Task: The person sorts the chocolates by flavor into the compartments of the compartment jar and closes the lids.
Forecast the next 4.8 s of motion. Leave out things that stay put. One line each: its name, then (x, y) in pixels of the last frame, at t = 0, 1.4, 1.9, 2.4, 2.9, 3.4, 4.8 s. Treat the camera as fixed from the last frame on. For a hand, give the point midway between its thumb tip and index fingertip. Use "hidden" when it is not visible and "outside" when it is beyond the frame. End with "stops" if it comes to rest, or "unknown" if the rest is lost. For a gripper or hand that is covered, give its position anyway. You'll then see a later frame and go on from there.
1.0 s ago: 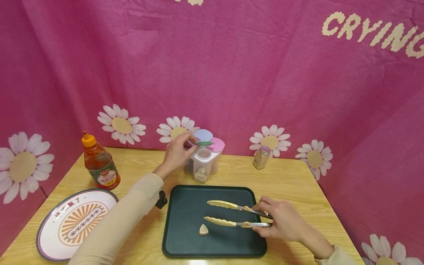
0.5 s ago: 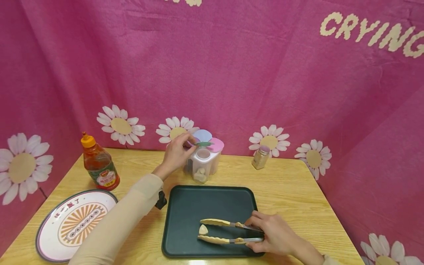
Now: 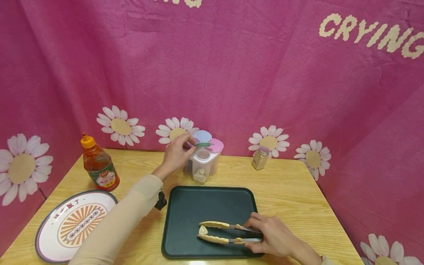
metal tongs with yellow tips: (232, 233) (231, 162) (229, 160) (243, 171) (259, 184) (274, 196) (290, 203)
triangular white chocolate: (203, 230) (204, 154) hidden hidden hidden hidden hidden
right hand: (245, 232) (243, 167) (243, 165) (255, 175) (268, 188) (281, 199) (294, 205)

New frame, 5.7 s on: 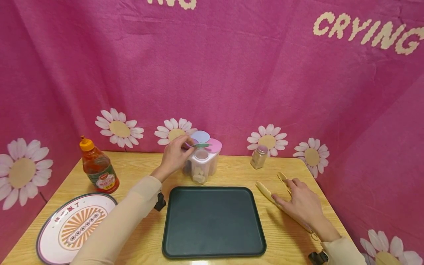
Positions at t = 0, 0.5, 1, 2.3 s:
left hand: (198, 146) (198, 146) (198, 146) (201, 158)
right hand: (277, 186) (241, 168) (219, 152) (208, 159)

